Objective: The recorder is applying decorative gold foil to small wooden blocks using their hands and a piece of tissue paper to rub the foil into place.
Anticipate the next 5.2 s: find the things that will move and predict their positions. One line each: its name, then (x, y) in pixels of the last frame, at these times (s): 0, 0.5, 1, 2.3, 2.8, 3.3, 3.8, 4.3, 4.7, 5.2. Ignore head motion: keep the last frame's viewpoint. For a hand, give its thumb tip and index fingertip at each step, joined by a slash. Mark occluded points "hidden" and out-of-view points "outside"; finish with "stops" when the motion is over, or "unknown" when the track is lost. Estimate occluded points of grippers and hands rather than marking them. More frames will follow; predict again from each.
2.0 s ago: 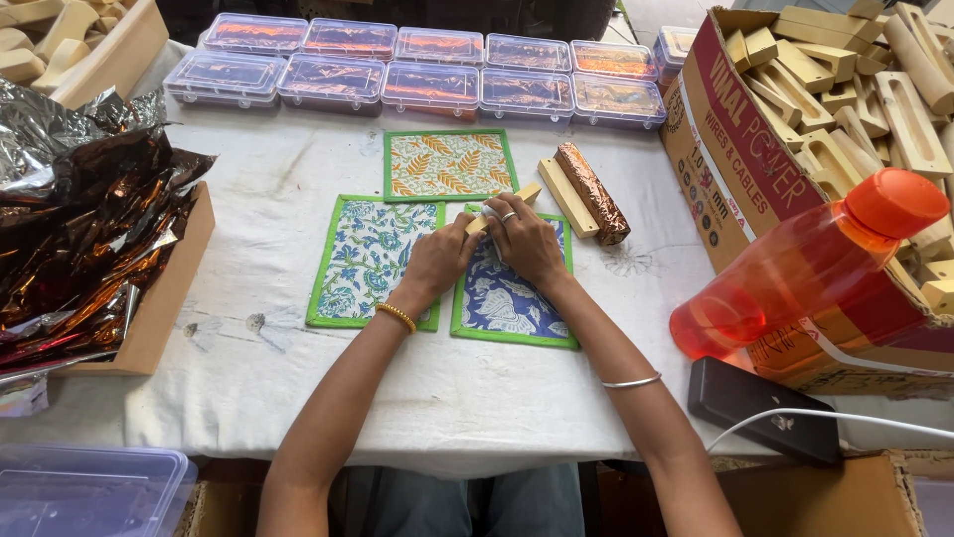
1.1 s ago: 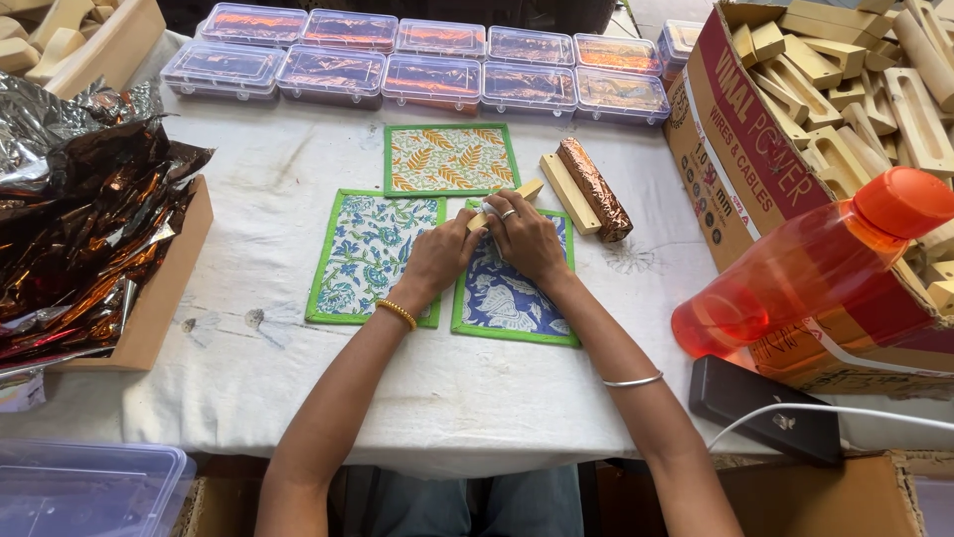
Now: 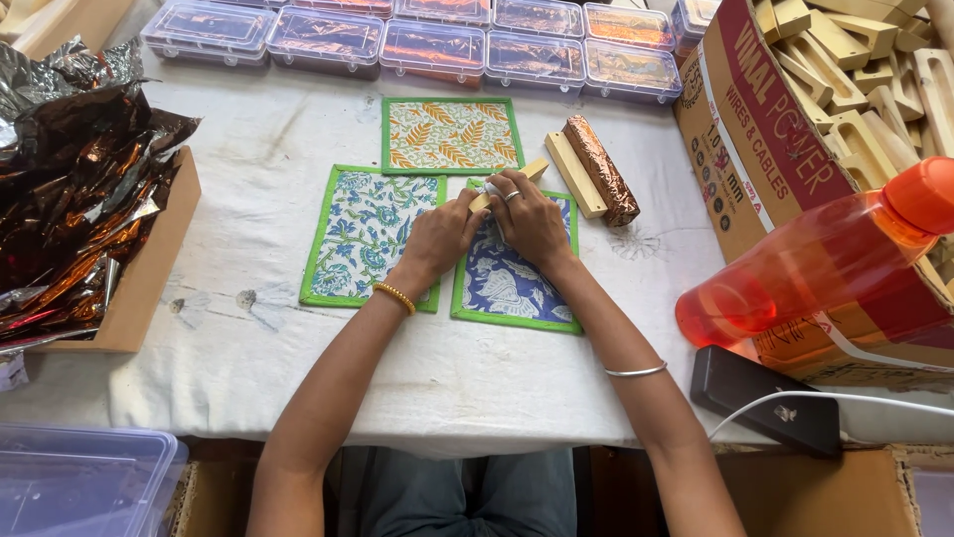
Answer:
plain light wooden block: (507, 186) (505, 191) (502, 191) (505, 188) (500, 190) (492, 184) (488, 184) (472, 185) (468, 190) (462, 185)
white tissue paper: (492, 194) (511, 180) (508, 183) hidden (508, 183) (496, 189) (500, 187) (494, 188) stops
left hand: (485, 211)/(474, 195) (482, 209)/(471, 200) (470, 192)/(471, 204) (473, 198)/(472, 203) (484, 216)/(472, 193) (481, 207)/(468, 183) (481, 201)/(467, 181) (478, 193)/(460, 177) (481, 199)/(464, 181) (463, 187)/(453, 173)
right hand: (492, 196)/(494, 180) (507, 184)/(507, 173) (504, 187)/(506, 172) (485, 199)/(487, 178) (505, 190)/(507, 170) (488, 193)/(490, 170) (489, 189)/(491, 165) (481, 191)/(483, 166) (483, 189)/(481, 167) (502, 176)/(495, 167)

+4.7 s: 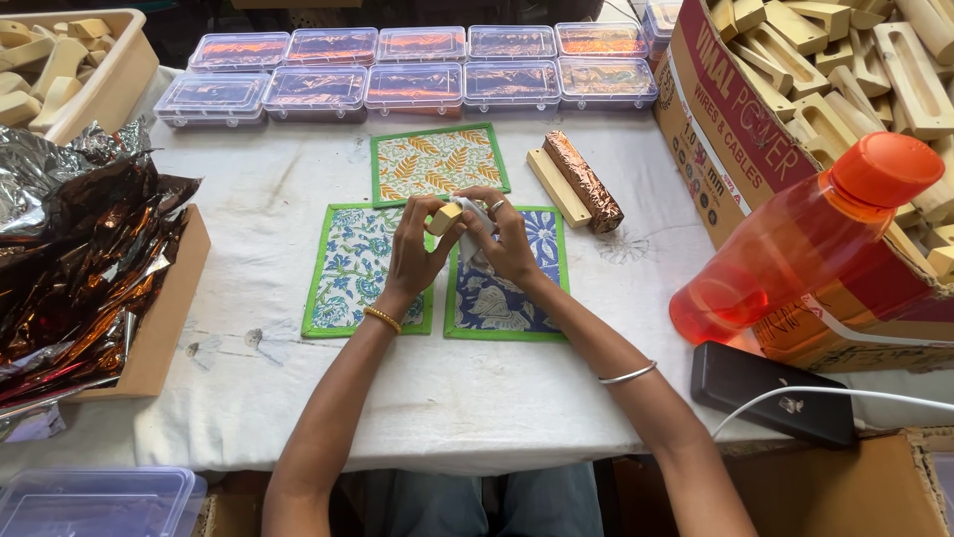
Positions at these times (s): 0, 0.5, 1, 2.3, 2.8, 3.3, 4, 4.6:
plain light wooden block: (449, 216) (441, 213) (455, 229) (420, 239) (417, 247) stops
white tissue paper: (477, 213) (479, 217) (485, 208) (472, 222) (457, 212) (471, 241) (468, 236) (461, 229)
left hand: (462, 223)/(444, 208) (442, 214)/(432, 203) (486, 242)/(464, 226) (455, 228)/(440, 220) (459, 232)/(443, 221) (456, 246)/(448, 231) (457, 244)/(449, 234) (460, 239)/(451, 232)
right hand: (463, 214)/(459, 194) (483, 199)/(477, 192) (495, 194)/(487, 190) (482, 207)/(473, 194) (461, 221)/(453, 203) (469, 210)/(463, 211) (463, 216)/(468, 211) (459, 223)/(461, 217)

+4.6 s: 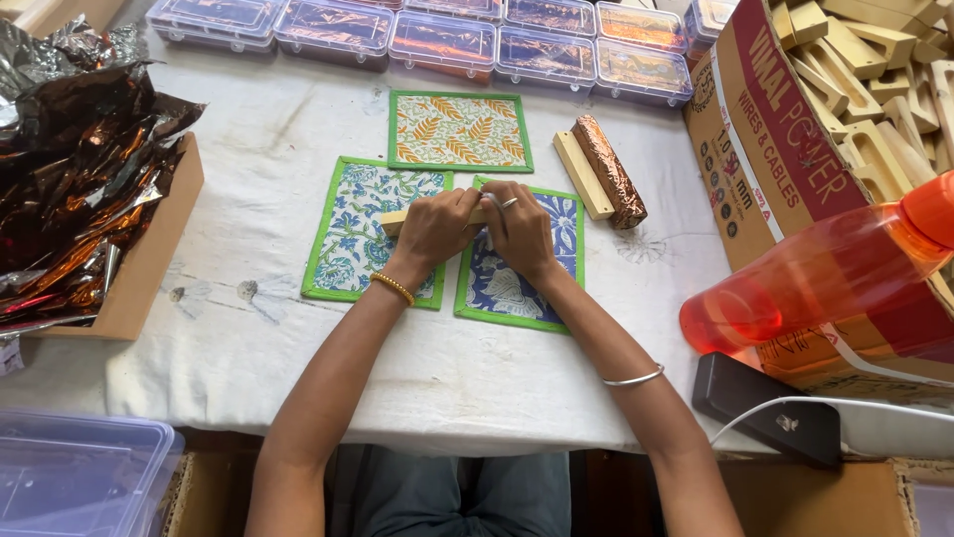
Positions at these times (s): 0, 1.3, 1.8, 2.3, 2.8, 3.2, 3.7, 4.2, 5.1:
white tissue paper: (487, 201) (485, 200) (484, 202) (491, 203) (491, 202) (493, 201) (496, 220) stops

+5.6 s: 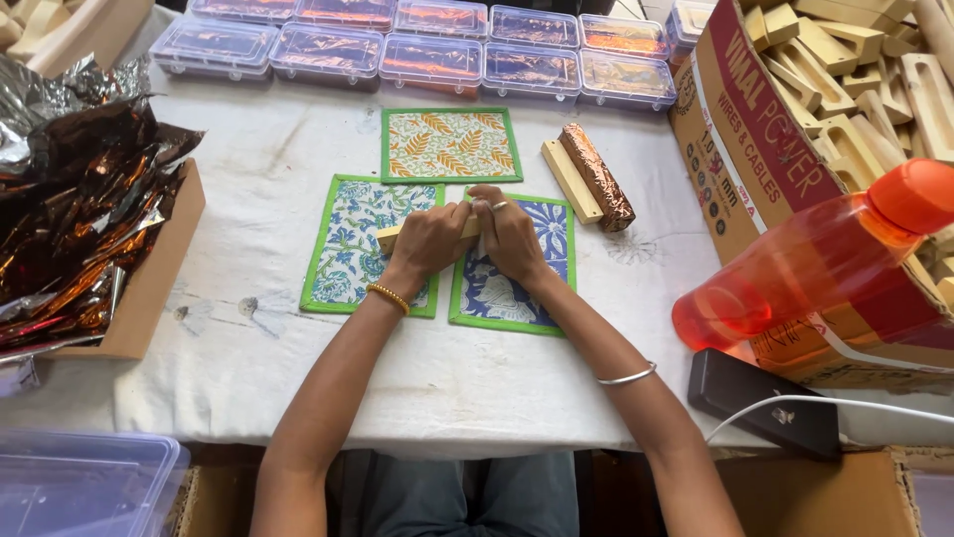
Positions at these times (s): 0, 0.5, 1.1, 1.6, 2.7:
plain light wooden block: (429, 233) (426, 234) (460, 217) (461, 218) (455, 210)
white tissue paper: (481, 207) (473, 211) (504, 197) (480, 207) (490, 188)
left hand: (477, 227)/(462, 218) (473, 226)/(459, 216) (459, 229)/(442, 212) (464, 230)/(446, 214) (459, 223)/(434, 208)
right hand: (482, 199)/(477, 189) (475, 209)/(476, 196) (485, 199)/(508, 184) (469, 213)/(475, 194) (485, 211)/(480, 184)

